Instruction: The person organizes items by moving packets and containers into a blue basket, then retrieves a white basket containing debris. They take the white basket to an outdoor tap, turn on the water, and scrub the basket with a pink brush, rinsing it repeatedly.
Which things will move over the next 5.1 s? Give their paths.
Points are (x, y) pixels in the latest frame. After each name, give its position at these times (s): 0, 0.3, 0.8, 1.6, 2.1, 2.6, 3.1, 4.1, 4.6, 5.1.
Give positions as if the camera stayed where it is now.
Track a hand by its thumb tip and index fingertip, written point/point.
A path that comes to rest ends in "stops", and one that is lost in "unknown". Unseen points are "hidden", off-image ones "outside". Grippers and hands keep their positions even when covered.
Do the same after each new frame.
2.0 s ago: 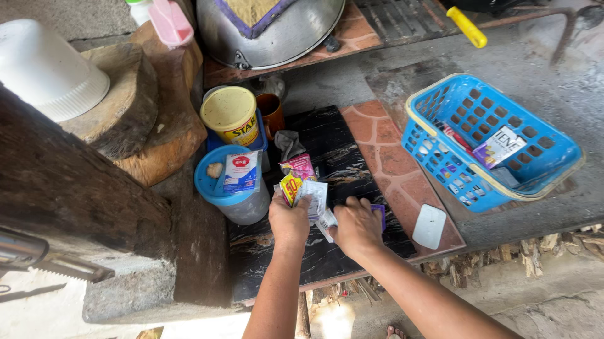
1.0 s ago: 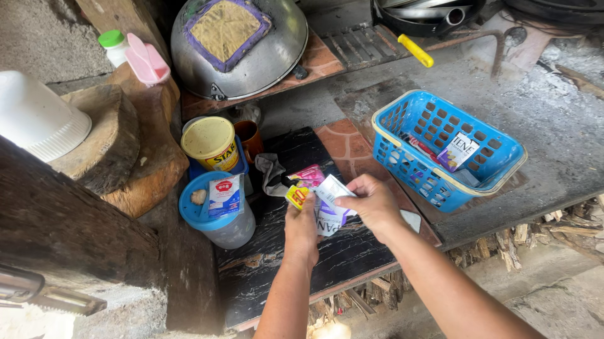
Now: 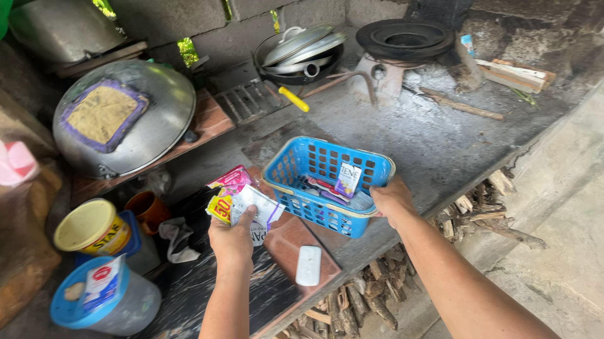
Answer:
bunch of empty sachets: (243, 202) (237, 202) (354, 241) outside outside outside outside outside outside outside
blue plastic basket: (327, 186) (348, 171) outside outside outside outside outside outside outside outside
left hand: (252, 208)/(241, 201) (248, 209)/(233, 195) (372, 259)/(348, 227) outside outside outside outside outside outside outside
right hand: (371, 185)/(382, 180) (425, 176)/(436, 165) outside outside outside outside outside outside outside outside

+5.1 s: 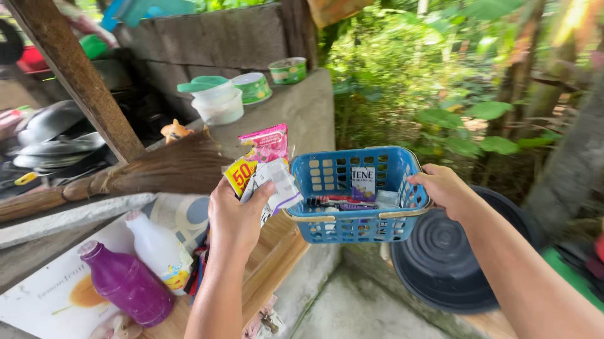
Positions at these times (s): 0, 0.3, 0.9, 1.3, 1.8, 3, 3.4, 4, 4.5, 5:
bunch of empty sachets: (264, 171) (251, 162) (255, 162) (309, 200) (311, 227) (337, 241) (404, 223) outside outside outside
blue plastic basket: (357, 195) (336, 173) (309, 167) (361, 206) (322, 246) (311, 239) stops
left hand: (270, 187)/(257, 170) (260, 179)/(246, 168) (264, 174)/(252, 167) (316, 213)/(305, 203) (318, 240)/(303, 233) (344, 254)/(323, 248) (404, 234)/(379, 216) outside/(598, 205) outside outside
right hand: (411, 180)/(410, 181) (372, 148)/(375, 149) (330, 140)/(329, 143) (359, 167)/(362, 170) (331, 210)/(332, 213) (342, 215)/(341, 203) (424, 193)/(398, 193) outside outside outside

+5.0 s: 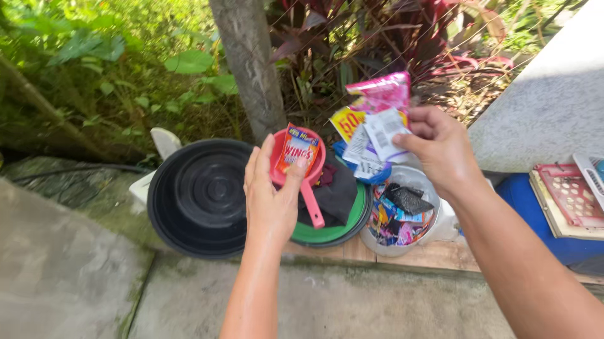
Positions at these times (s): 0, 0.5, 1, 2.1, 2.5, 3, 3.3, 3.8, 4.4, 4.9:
bunch of empty sachets: (374, 127) (427, 138) (406, 180) (390, 163) hidden hidden hidden hidden hidden hidden
left hand: (302, 161)/(269, 136) (353, 144)/(332, 129) (372, 159)/(356, 149) (347, 153)/(315, 129) (140, 311)/(38, 283) outside outside outside outside outside
right hand: (395, 137)/(399, 116) (444, 149)/(446, 141) (413, 184)/(416, 177) (366, 120)/(363, 108) (206, 141)/(193, 118) outside outside outside outside outside

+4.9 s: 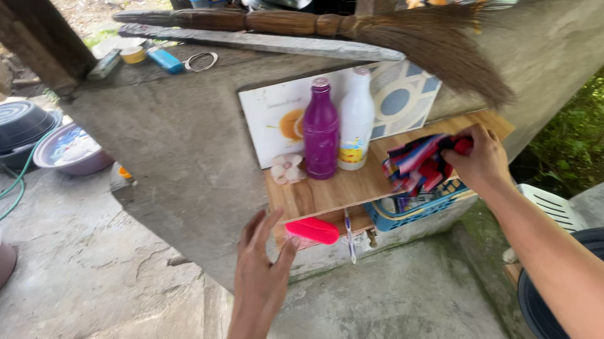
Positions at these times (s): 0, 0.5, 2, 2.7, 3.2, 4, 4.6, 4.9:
red and black striped cloth: (422, 163) (390, 202) (384, 178) (384, 178) (384, 178) (384, 178) hidden hidden
left hand: (294, 243)/(278, 209) (309, 227)/(292, 196) (331, 191)/(293, 155) (227, 229)/(187, 169) (41, 244)/(40, 148) unknown
right hand: (444, 154)/(457, 135) (408, 186)/(402, 178) (383, 154)/(392, 119) (302, 173)/(308, 116) (226, 185)/(249, 125) outside unknown

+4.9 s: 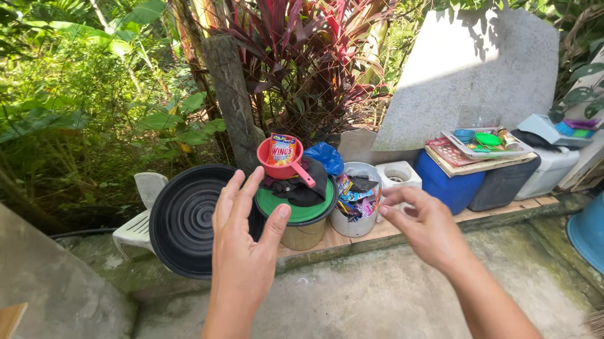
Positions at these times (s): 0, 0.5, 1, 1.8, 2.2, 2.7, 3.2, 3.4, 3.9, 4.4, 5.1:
small brown-labelled plastic bottle: (507, 137) (507, 137) (507, 137) (507, 137) (507, 137) (507, 137) (507, 137) (482, 93) (473, 77) (446, 83) (412, 117)
left hand: (286, 209)/(258, 172) (310, 154)/(305, 156) (399, 85)/(395, 82) (458, 43)/(450, 33) (467, 43)/(462, 36) (480, 52)/(471, 45) (463, 77)/(449, 69) (458, 84)/(444, 77) (465, 101)/(449, 87) (433, 126)/(415, 123) (406, 162)/(388, 161)
right hand: (382, 207)/(386, 206) (417, 196)/(420, 200) (481, 123)/(480, 120) (576, 64)/(576, 61) (547, 63)/(550, 60) (506, 83)/(508, 80) (475, 118)/(478, 111) (471, 127)/(475, 115) (472, 120)/(463, 104) (447, 126)/(441, 111) (418, 152)/(412, 141)

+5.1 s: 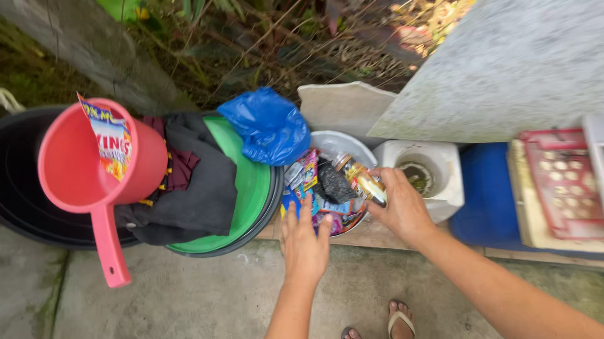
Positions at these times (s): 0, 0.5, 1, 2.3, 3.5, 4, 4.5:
small brown-labelled plastic bottle: (361, 179) (317, 158) (310, 173) hidden (385, 222) stops
left hand: (330, 217)/(305, 194) (307, 199)/(288, 192) (314, 192)/(300, 189) (353, 191)/(336, 170) (493, 183)/(465, 148) (498, 204)/(462, 172) (508, 205)/(478, 173)
right hand: (367, 205)/(374, 174) (332, 176)/(321, 157) (317, 190)/(312, 176) (441, 172)/(440, 162) (563, 195)/(568, 180) (504, 207)/(509, 199) (534, 193)/(530, 185)

